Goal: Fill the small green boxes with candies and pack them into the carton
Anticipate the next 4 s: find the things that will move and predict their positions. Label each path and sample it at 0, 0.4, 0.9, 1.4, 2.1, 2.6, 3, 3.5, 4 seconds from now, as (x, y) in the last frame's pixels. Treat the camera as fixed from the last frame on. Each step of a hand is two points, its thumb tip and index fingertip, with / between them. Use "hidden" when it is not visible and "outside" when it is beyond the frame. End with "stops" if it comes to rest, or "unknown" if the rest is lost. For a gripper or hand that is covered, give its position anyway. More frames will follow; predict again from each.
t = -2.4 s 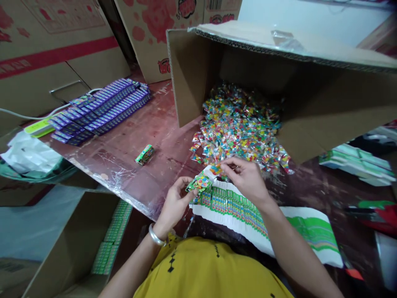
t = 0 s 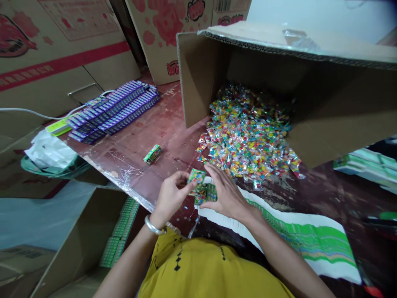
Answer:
small green candy box: (197, 178) (158, 153) (154, 157) stops
small green candy box: hidden (200, 195) (200, 195) (203, 195) (208, 193) (209, 190) (212, 194) (210, 203) (208, 203)
left hand: (194, 181)/(190, 177) (160, 156)/(154, 154) (200, 204)/(192, 174) (200, 201)/(195, 185) (209, 202)/(214, 185) (207, 192)/(208, 188) (209, 195)/(205, 180) (208, 199)/(201, 189) (206, 199)/(205, 183)
right hand: (203, 202)/(206, 166) (218, 183)/(215, 168) (201, 186)/(205, 181) (208, 180)/(206, 181) (216, 201)/(211, 182) (215, 194)/(217, 188) (215, 188)/(215, 179) (210, 191)/(216, 191) (210, 188)/(213, 191)

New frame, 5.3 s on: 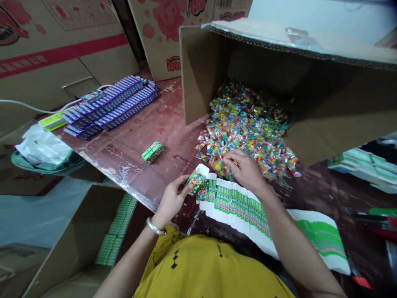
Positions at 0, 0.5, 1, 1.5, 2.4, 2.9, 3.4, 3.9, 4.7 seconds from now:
small green candy box: (197, 180) (206, 185) (207, 186) (206, 187) (183, 170) (159, 153) (157, 155) stops
left hand: (193, 185)/(194, 178) (206, 192)/(205, 183) (211, 195)/(206, 180) (207, 194)/(199, 180) (183, 174)/(179, 172) (168, 160)/(158, 149) (202, 200)/(195, 174) (203, 198)/(201, 196) (206, 195)/(209, 189)
right hand: (226, 159)/(223, 162) (207, 173)/(205, 177) (209, 181)/(207, 182) (205, 179)/(209, 178) (199, 194)/(202, 161) (216, 178)/(212, 170) (204, 180)/(203, 172) (214, 177)/(214, 180) (212, 191)/(214, 182)

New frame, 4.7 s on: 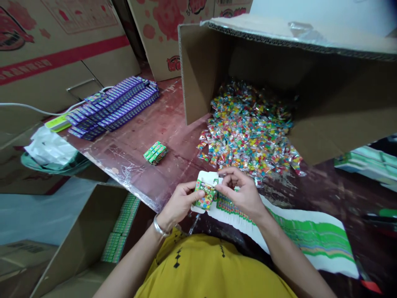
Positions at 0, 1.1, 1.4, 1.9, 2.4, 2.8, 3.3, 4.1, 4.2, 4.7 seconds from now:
small green candy box: (205, 194) (207, 197) (208, 196) (203, 191) (200, 188) (190, 179) (202, 184) (205, 185) stops
left hand: (207, 195)/(211, 189) (208, 195)/(198, 184) (209, 196)/(202, 182) (204, 188)/(198, 176) (196, 187)/(188, 179) (189, 186)/(188, 181) (201, 192)/(201, 185) (207, 192)/(203, 177) (209, 193)/(205, 180) (205, 191)/(197, 179)
right hand: (214, 191)/(216, 182) (206, 185)/(211, 184) (207, 180)/(211, 183) (203, 205)/(201, 176) (209, 179)/(211, 161) (221, 155)/(218, 156) (212, 172)/(209, 174) (210, 181)/(207, 177) (209, 181)/(208, 182) (205, 179)/(209, 178)

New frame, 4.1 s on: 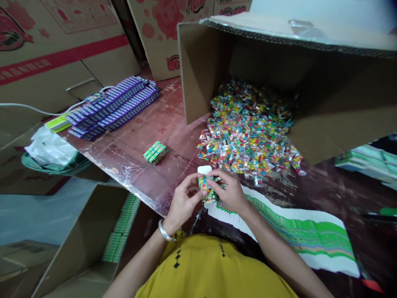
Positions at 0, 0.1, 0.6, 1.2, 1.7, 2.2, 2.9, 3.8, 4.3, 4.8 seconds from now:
small green candy box: (205, 185) (206, 186) (205, 185) (199, 181) (168, 160) (163, 158) stops
small green candy box: (208, 189) (208, 189) (208, 189) (208, 189) (208, 189) (208, 189) (208, 198) (207, 192) (207, 186) (210, 194)
left hand: (207, 192)/(204, 177) (209, 193)/(205, 180) (206, 191)/(197, 179) (201, 187)/(198, 175) (171, 163)/(167, 161) (206, 194)/(197, 178) (207, 199)/(210, 190) (207, 195)/(212, 183) (206, 186)/(202, 176) (209, 193)/(206, 182)
right hand: (210, 180)/(207, 177) (209, 181)/(208, 182) (205, 178)/(209, 178) (203, 206)/(200, 173) (208, 184)/(211, 157) (218, 174)/(215, 173) (216, 175)/(215, 175) (215, 197)/(209, 185) (213, 186)/(214, 183) (213, 181)/(214, 183)

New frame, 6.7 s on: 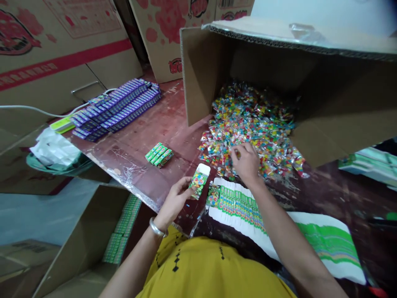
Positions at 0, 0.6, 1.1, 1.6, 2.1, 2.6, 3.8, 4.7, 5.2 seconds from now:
small green candy box: (198, 181) (207, 180) (208, 180) (207, 181) (207, 178) (207, 184) (192, 177) (167, 163) (167, 163)
clear-wrapped candy packet: (236, 154) (214, 167) (212, 168) (210, 171) hidden hidden hidden hidden hidden
left hand: (197, 187)/(199, 182) (206, 189)/(205, 184) (209, 190)/(206, 185) (207, 190)/(203, 183) (208, 188)/(199, 167) (209, 189)/(202, 177) (193, 177)/(189, 176) (213, 205)/(206, 185) (213, 204)/(205, 186)
right hand: (232, 150)/(231, 151) (219, 162)/(217, 162) (218, 162)/(217, 163) (210, 174)/(209, 169) (217, 172)/(212, 164) (214, 176)/(215, 174) (199, 197)/(202, 164) (215, 182)/(213, 182) (216, 184)/(216, 180)

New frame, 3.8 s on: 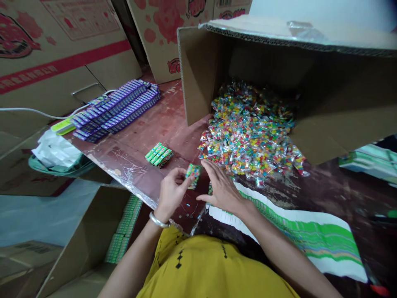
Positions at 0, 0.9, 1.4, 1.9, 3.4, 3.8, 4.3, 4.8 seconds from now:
small green candy box: (192, 175) (167, 162) stops
small green candy box: (213, 194) (213, 194) (213, 194) (212, 199) (212, 197) (210, 200) (209, 201) (205, 199)
left hand: (193, 176)/(189, 175) (214, 204)/(207, 183) (214, 203)/(205, 185) (213, 200)/(213, 197) (212, 196)/(210, 185) (209, 196)/(202, 185) (210, 200)/(205, 185) (205, 193)/(201, 185)
right hand: (199, 195)/(202, 163) (216, 180)/(214, 181) (216, 183)/(217, 179) (221, 178)/(220, 181) (216, 187)/(215, 186) (211, 189)/(213, 187) (211, 185)/(213, 187) (216, 185)/(212, 180)

